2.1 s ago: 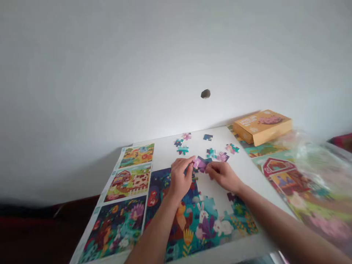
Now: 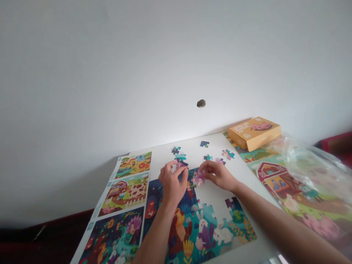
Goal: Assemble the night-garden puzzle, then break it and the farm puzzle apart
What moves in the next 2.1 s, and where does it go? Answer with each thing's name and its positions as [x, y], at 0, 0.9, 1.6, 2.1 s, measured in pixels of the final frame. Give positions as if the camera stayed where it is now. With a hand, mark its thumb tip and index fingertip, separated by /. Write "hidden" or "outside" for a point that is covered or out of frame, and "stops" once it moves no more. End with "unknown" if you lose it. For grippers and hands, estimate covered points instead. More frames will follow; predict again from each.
pink bird-body puzzle piece: [199, 177] [212, 180] stops
left hand: [186, 171]/[187, 169] [197, 178]/[201, 177] [205, 189]/[210, 189] [205, 188]/[210, 189]
right hand: [203, 175]/[200, 171] [216, 171]/[213, 170] [214, 173]/[213, 174] [214, 177]/[211, 179]

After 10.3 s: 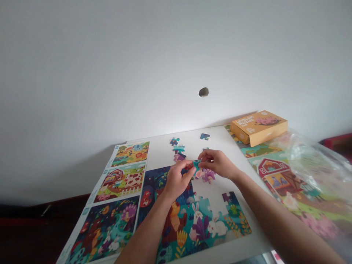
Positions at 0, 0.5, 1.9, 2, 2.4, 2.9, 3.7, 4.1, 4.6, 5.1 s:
teal and pink puzzle piece: [196, 167] [201, 174] [212, 187] stops
left hand: [194, 167]/[194, 165] [193, 166]/[194, 168] [206, 187]/[212, 191] [207, 187]/[211, 191] [206, 186]/[209, 191] [207, 187]/[210, 194] [208, 185]/[208, 191] [211, 196]/[213, 188] [210, 207]/[217, 187] [207, 187]/[209, 181]
right hand: [200, 165]/[200, 161] [209, 174]/[212, 178] [217, 183]/[223, 182] [217, 183]/[222, 182] [218, 186]/[222, 186] [217, 185]/[221, 186] [220, 182]/[221, 189] [217, 169]/[220, 175] [217, 161]/[222, 155] [219, 159]/[217, 155]

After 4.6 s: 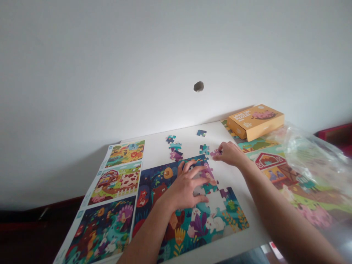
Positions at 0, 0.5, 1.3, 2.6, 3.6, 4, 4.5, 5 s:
pink feather-patterned puzzle piece: [215, 154] [217, 155] [216, 169] [214, 169] [193, 168] [192, 169] [193, 164] [195, 163]
left hand: [208, 203]/[215, 184] [204, 184]/[206, 178] [203, 188]/[207, 179] [201, 185]/[206, 180] [188, 163]/[191, 159] [190, 164]/[192, 159] [188, 164]/[193, 157] [190, 164]/[190, 155]
right hand: [214, 157]/[220, 151] [216, 155]/[215, 151] [216, 163]/[219, 163] [218, 177]/[214, 164] [198, 162]/[197, 162] [198, 169]/[194, 164] [198, 161]/[195, 159] [201, 163]/[199, 160]

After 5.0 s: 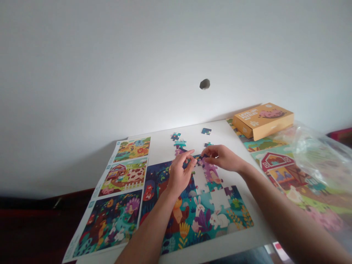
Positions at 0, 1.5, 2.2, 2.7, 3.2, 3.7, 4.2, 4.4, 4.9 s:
dark purple and pink puzzle piece: [181, 151] [181, 151] [181, 151] [181, 151] [180, 152] [197, 160] [197, 161] [212, 167] [226, 172]
pink feather-patterned puzzle piece: [199, 160] [220, 168] stops
left hand: [194, 161]/[195, 152] [206, 184]/[211, 173] [206, 184]/[211, 173] [187, 160]/[186, 150] [182, 157]/[177, 147] [195, 163]/[191, 146] [193, 158]/[194, 156] [196, 161]/[198, 161] [204, 175]/[208, 174]
right hand: [206, 160]/[203, 157] [217, 164]/[222, 162] [217, 164]/[222, 162] [215, 158]/[218, 159] [210, 154]/[213, 156] [200, 159]/[197, 148] [201, 158]/[202, 160] [210, 161]/[211, 162] [227, 170]/[229, 168]

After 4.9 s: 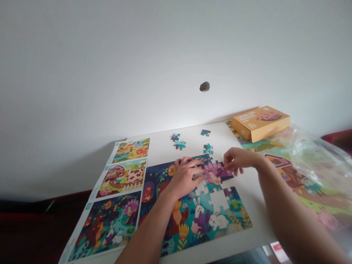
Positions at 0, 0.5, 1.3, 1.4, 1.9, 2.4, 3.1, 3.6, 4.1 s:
dark purple and pink puzzle piece: [225, 173] [225, 177] [225, 177] [225, 177] [225, 180] [224, 180] [230, 174] [227, 182] [228, 189]
right hand: [227, 171]/[228, 169] [229, 168]/[229, 169] [220, 170]/[216, 168] [220, 168]/[217, 166] [222, 180]/[221, 171] [226, 190]/[223, 171] [236, 172]/[236, 176] [233, 178]/[233, 179] [232, 178]/[225, 178]

